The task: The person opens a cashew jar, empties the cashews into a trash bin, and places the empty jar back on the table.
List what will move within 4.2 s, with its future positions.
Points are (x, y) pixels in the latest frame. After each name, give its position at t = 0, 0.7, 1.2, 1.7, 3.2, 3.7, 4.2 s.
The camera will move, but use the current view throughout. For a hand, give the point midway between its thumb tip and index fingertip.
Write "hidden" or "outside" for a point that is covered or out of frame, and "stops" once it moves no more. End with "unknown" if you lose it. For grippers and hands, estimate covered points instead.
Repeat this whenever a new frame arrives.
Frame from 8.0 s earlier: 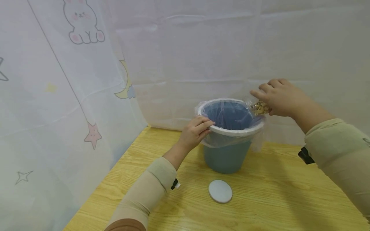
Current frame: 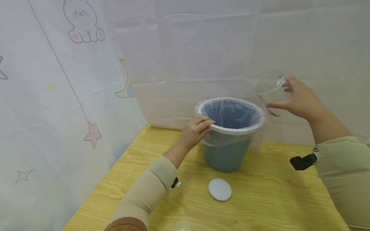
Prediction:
clear plastic jar: (275, 94) (285, 97) (291, 102) (294, 110) (280, 146) (272, 158) hidden
right hand: (279, 89) (286, 97) (293, 102) (299, 106) (286, 143) (277, 155) unknown

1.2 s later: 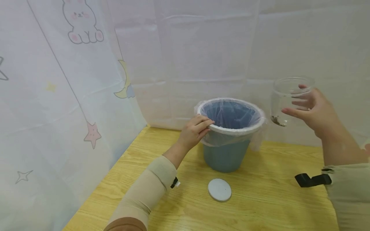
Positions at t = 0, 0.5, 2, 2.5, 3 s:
clear plastic jar: (290, 103) (293, 111) (279, 147) (271, 159) hidden
right hand: (292, 103) (298, 106) (285, 144) (277, 156) unknown

